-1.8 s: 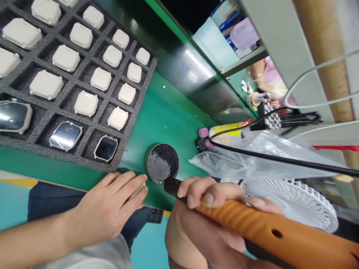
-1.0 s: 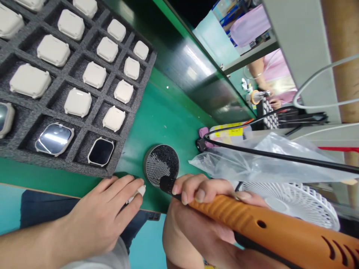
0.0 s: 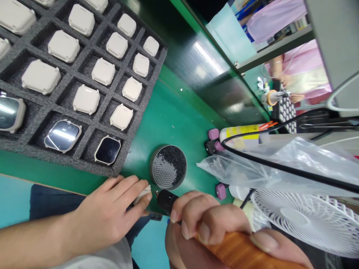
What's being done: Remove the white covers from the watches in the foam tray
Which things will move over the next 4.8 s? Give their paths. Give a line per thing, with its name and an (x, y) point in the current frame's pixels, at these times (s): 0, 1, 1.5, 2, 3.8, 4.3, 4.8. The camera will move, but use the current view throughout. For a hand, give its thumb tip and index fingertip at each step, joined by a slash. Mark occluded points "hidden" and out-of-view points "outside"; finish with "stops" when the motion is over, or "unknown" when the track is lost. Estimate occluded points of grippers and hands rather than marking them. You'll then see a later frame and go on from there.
orange electric screwdriver: (236, 250) (187, 214) (215, 237) (288, 252) hidden hidden hidden
right hand: outside/(266, 245) (196, 252)/(193, 239) outside/(187, 214) unknown

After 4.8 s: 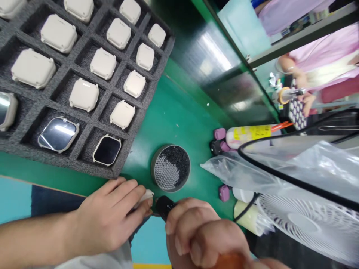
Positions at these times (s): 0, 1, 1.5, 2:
orange electric screwdriver: hidden (263, 254) (248, 253) (233, 252)

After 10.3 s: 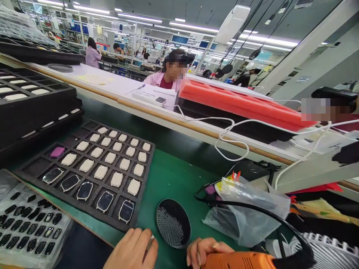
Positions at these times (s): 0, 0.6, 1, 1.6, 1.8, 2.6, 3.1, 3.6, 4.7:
orange electric screwdriver: (241, 262) outside outside (215, 242) (209, 241) (193, 243) (184, 236) (176, 237) (196, 230)
white smartwatch: (150, 242) hidden hidden (151, 248) (152, 248) (154, 253) (155, 253) (156, 251) (154, 259)
left hand: (150, 242)/(152, 238) (164, 248)/(168, 240) (166, 254)/(169, 245) (148, 260)/(156, 252) (148, 259)/(156, 252) outside/(160, 253) (152, 267)/(159, 254) outside/(158, 254) outside/(158, 259)
right hand: (215, 244)/(196, 236) outside/(219, 248) outside/(237, 248) (227, 262)/(204, 231) (231, 259)/(199, 228) (210, 256)/(193, 228) (193, 239)/(177, 232) (179, 233)/(173, 246) (202, 245)/(195, 216)

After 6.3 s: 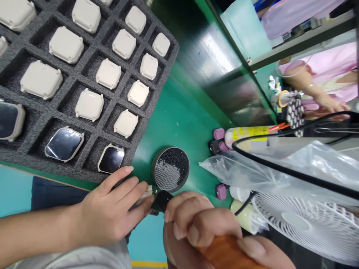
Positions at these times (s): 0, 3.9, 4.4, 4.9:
orange electric screwdriver: (227, 253) (293, 267) (278, 245) (280, 250)

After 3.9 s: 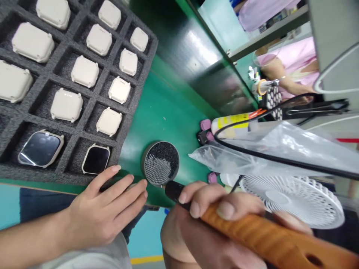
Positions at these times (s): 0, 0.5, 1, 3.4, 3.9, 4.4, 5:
orange electric screwdriver: (261, 235) (248, 218) (248, 222) hidden hidden outside (289, 256)
purple smartwatch: hidden hidden hidden hidden hidden (120, 203) (137, 192)
right hand: outside/(279, 203) (312, 266)/(245, 189) outside/(235, 190) unknown

